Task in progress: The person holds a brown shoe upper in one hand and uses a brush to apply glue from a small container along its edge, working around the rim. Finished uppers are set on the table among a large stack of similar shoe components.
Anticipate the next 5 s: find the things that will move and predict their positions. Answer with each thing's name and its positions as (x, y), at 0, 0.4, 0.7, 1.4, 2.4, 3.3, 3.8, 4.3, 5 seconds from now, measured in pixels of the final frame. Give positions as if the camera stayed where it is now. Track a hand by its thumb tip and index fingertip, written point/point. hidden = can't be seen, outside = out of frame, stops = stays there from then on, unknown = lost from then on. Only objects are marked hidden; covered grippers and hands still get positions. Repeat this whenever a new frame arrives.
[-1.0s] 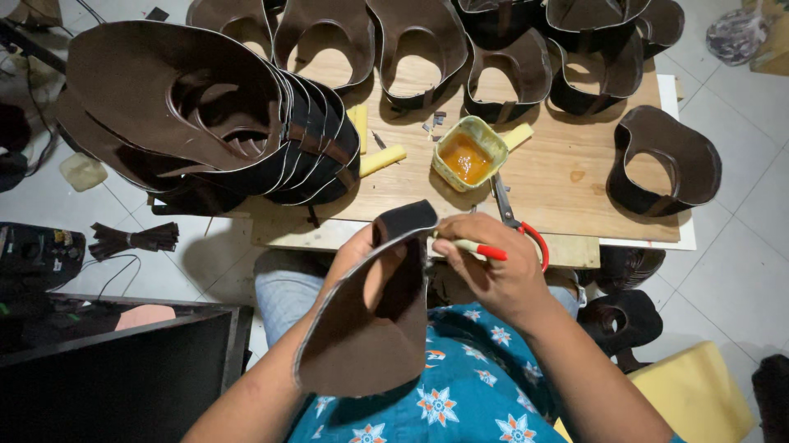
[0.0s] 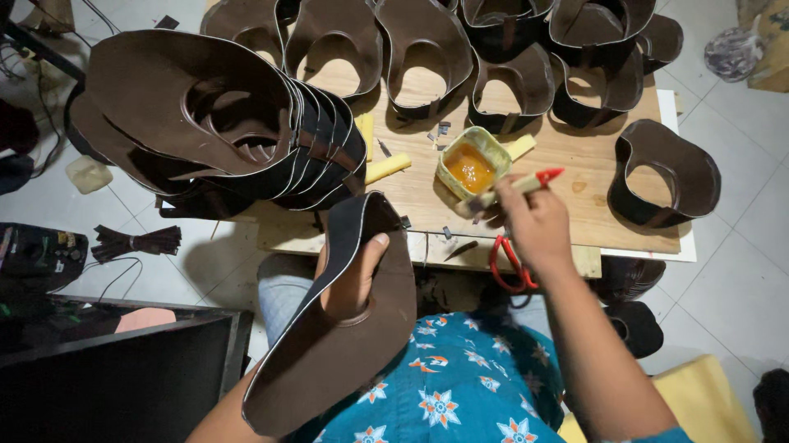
brown and black shoe upper: (339, 314) (353, 319) (358, 320) (360, 317) (384, 280) (376, 290) (380, 272) (381, 277) (373, 273)
glue brush with red tip: (512, 191) (471, 233) (450, 243) (463, 243) (477, 168) (473, 210) (481, 190) (481, 204) (479, 214)
left hand: (393, 258)/(384, 234) (391, 244)/(388, 233) (386, 233)/(392, 230) (389, 231)/(396, 221) (383, 235)/(359, 184) (340, 219)/(359, 203) (386, 222)/(377, 191) (387, 242)/(379, 218) (395, 257)/(381, 226)
right hand: (501, 187)/(494, 186) (447, 241)/(444, 229) (426, 246)/(434, 235) (438, 248)/(439, 238) (464, 174)/(472, 161) (449, 216)/(447, 203) (459, 200)/(456, 184) (462, 214)/(462, 199) (458, 221)/(457, 211)

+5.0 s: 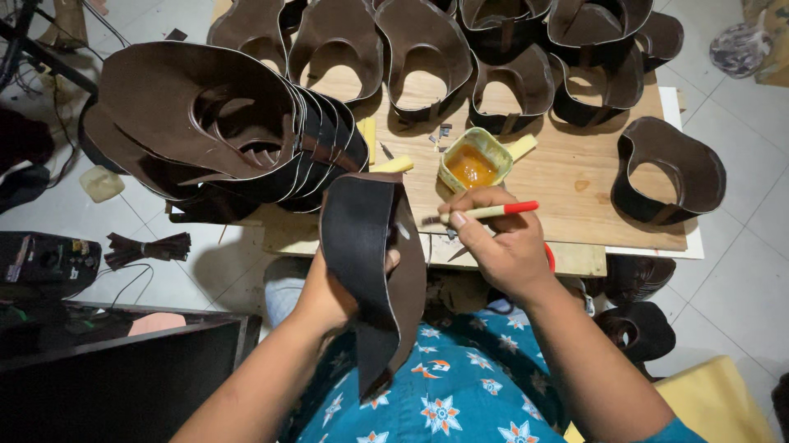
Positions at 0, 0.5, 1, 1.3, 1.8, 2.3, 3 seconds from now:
brown and black shoe upper: (376, 273) (374, 269) (389, 265) (372, 249) (373, 249) (377, 253) (365, 243)
glue brush with red tip: (480, 213) (476, 219) (504, 163) (486, 162) (512, 209) (503, 222) (508, 231)
left hand: (397, 257)/(384, 227) (395, 250)/(386, 241) (397, 268)/(396, 231) (381, 258)/(384, 228) (398, 243)/(402, 219) (407, 252)/(392, 252) (392, 233)/(391, 199)
right hand: (458, 220)/(457, 209) (456, 227)/(454, 219) (488, 167)/(496, 158) (468, 168)/(485, 151) (497, 207)/(489, 202) (477, 222)/(478, 213) (487, 238)/(481, 230)

